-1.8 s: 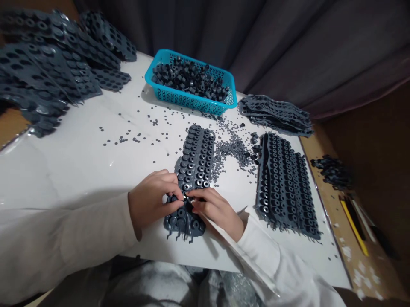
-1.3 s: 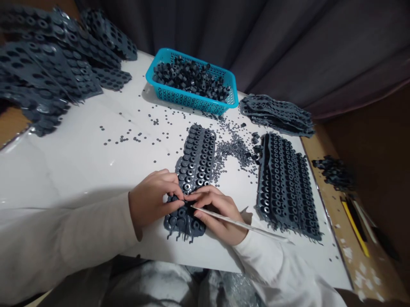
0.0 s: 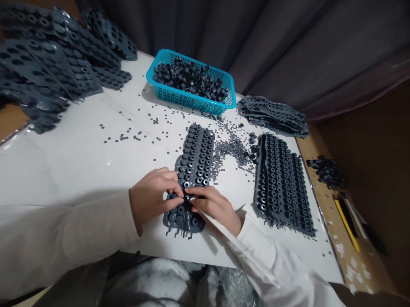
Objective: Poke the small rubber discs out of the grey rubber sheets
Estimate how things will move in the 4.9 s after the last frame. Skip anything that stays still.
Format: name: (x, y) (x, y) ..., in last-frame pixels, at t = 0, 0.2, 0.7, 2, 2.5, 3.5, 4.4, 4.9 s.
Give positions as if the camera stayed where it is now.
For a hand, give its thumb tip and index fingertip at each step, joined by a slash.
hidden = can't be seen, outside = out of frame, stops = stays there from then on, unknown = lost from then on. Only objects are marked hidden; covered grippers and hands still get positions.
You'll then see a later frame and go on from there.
thin pale wooden stick: (234, 243) (243, 212) (236, 216) (234, 227) (234, 228) (231, 247) (260, 208) (260, 206)
grey rubber sheet with rows of round studs: (192, 177) (193, 177) (192, 176) (193, 177) (193, 177) (193, 177) (192, 175) (192, 157)
left hand: (181, 196)/(180, 200) (180, 196)/(180, 199) (181, 197)/(180, 199) (180, 196)/(180, 200) (180, 196)/(181, 200) (181, 195)/(180, 200) (193, 140)/(192, 131) (200, 110)/(200, 108)
right hand: (194, 208)/(190, 208) (199, 202)/(199, 199) (195, 210)/(195, 208) (192, 214)/(191, 212) (193, 213)/(192, 211) (192, 206)/(189, 208) (217, 187)/(216, 186) (218, 184)/(216, 184)

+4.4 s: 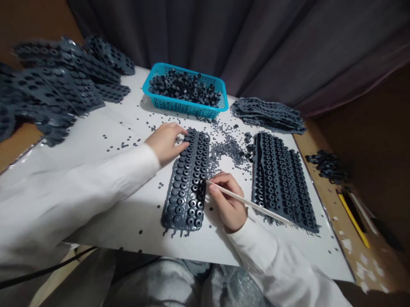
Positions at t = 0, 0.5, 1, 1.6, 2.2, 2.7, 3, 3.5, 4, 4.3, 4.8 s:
thin pale wooden stick: (251, 204) (252, 202) (226, 215) (227, 199) (227, 200) (226, 196) (228, 196) (226, 212) (231, 206) (259, 192) (226, 211)
grey rubber sheet with rows of round studs: (189, 177) (189, 160) stops
left hand: (188, 143)/(187, 136) (193, 115)/(193, 113) (172, 192)/(177, 189) (178, 185)/(179, 186) stops
right hand: (211, 186)/(211, 185) (211, 183)/(211, 184) (191, 202)/(190, 202) (191, 195)/(192, 195) (192, 191)/(192, 193) (191, 192)/(192, 193) (192, 192)/(193, 193) (190, 196)/(188, 197) (196, 186)/(194, 188) (225, 167)/(224, 166) (189, 197)/(190, 198)

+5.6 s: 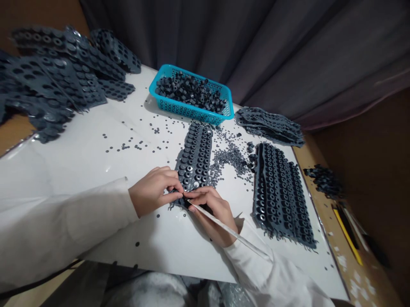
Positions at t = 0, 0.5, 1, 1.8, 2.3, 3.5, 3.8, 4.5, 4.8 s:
thin pale wooden stick: (229, 230) (223, 253) (233, 226) (233, 222) (230, 226) (249, 229) (234, 226) (231, 229) (238, 225)
right hand: (191, 207)/(191, 207) (190, 208)/(187, 207) (196, 203)/(196, 202) (195, 202)/(196, 203) (194, 203)/(194, 205) (204, 204)/(206, 202) (195, 207)/(196, 207) (191, 206)/(191, 206) (198, 204)/(197, 204)

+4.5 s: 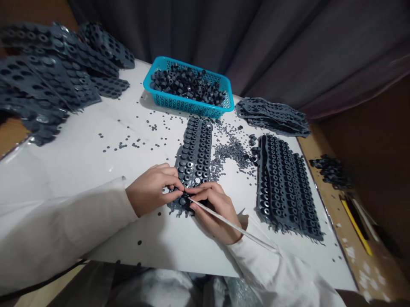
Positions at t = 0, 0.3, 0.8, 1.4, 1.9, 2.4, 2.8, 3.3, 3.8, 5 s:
thin pale wooden stick: (233, 225) (241, 222) (268, 211) (231, 236) (219, 259) (215, 258) (226, 245) (230, 237) (220, 259) (227, 248)
left hand: (181, 189)/(183, 193) (181, 188)/(182, 193) (178, 199)/(179, 199) (175, 200)/(176, 196) (176, 200)/(174, 194) (177, 201)/(172, 194) (178, 202)/(172, 193) (176, 201)/(175, 197) (177, 201)/(169, 194) (178, 203)/(169, 193)
right hand: (192, 203)/(192, 203) (199, 201)/(198, 201) (220, 185)/(222, 188) (189, 217)/(191, 217) (189, 214)/(189, 224) (188, 210)/(185, 217) (200, 199)/(196, 202) (190, 219)/(190, 218) (189, 210)/(190, 220) (197, 200)/(191, 198)

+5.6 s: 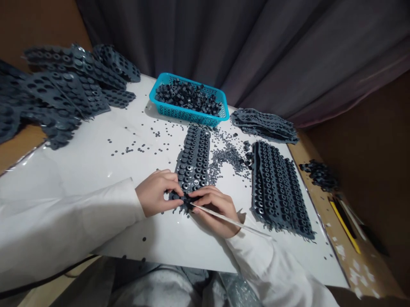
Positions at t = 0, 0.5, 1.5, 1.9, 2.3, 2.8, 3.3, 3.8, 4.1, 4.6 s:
thin pale wooden stick: (231, 221) (228, 226) (227, 234) (251, 213) (263, 210) (219, 236) (210, 244) (219, 233) (215, 246) (205, 247)
left hand: (182, 199)/(181, 198) (181, 197)/(181, 197) (183, 196)/(180, 197) (178, 202)/(180, 198) (171, 202)/(168, 200) (162, 233)/(171, 210) (165, 228)/(172, 207) stops
right hand: (195, 208)/(196, 209) (193, 209)/(194, 209) (196, 198)/(194, 199) (223, 182)/(223, 181) (220, 183)/(221, 185) (183, 217)/(184, 215) (181, 214)/(182, 216) (185, 210)/(185, 210) (183, 215)/(182, 217) (182, 209)/(179, 213)

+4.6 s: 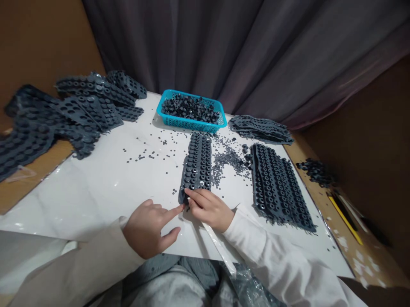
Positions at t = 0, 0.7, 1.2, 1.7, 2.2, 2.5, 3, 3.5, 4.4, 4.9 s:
thin pale wooden stick: (214, 239) (227, 211) (221, 225) (229, 202) (220, 216) (213, 217) (233, 198) (226, 191) (224, 202) (228, 194)
left hand: (177, 224)/(182, 206) (176, 224)/(184, 207) (175, 223)/(184, 207) (174, 222)/(185, 207) (174, 223)/(185, 207) (174, 223)/(185, 207) (173, 202)/(181, 199) (185, 185)/(187, 185) (185, 180)/(184, 185) (185, 182)/(185, 183)
right hand: (191, 206)/(189, 210) (197, 200)/(196, 200) (192, 202)/(191, 203) (199, 187)/(197, 188) (195, 190)/(191, 191) (198, 184)/(193, 187) (202, 180)/(203, 180) (196, 188)/(196, 189) (197, 187)/(196, 190) (200, 182)/(200, 182)

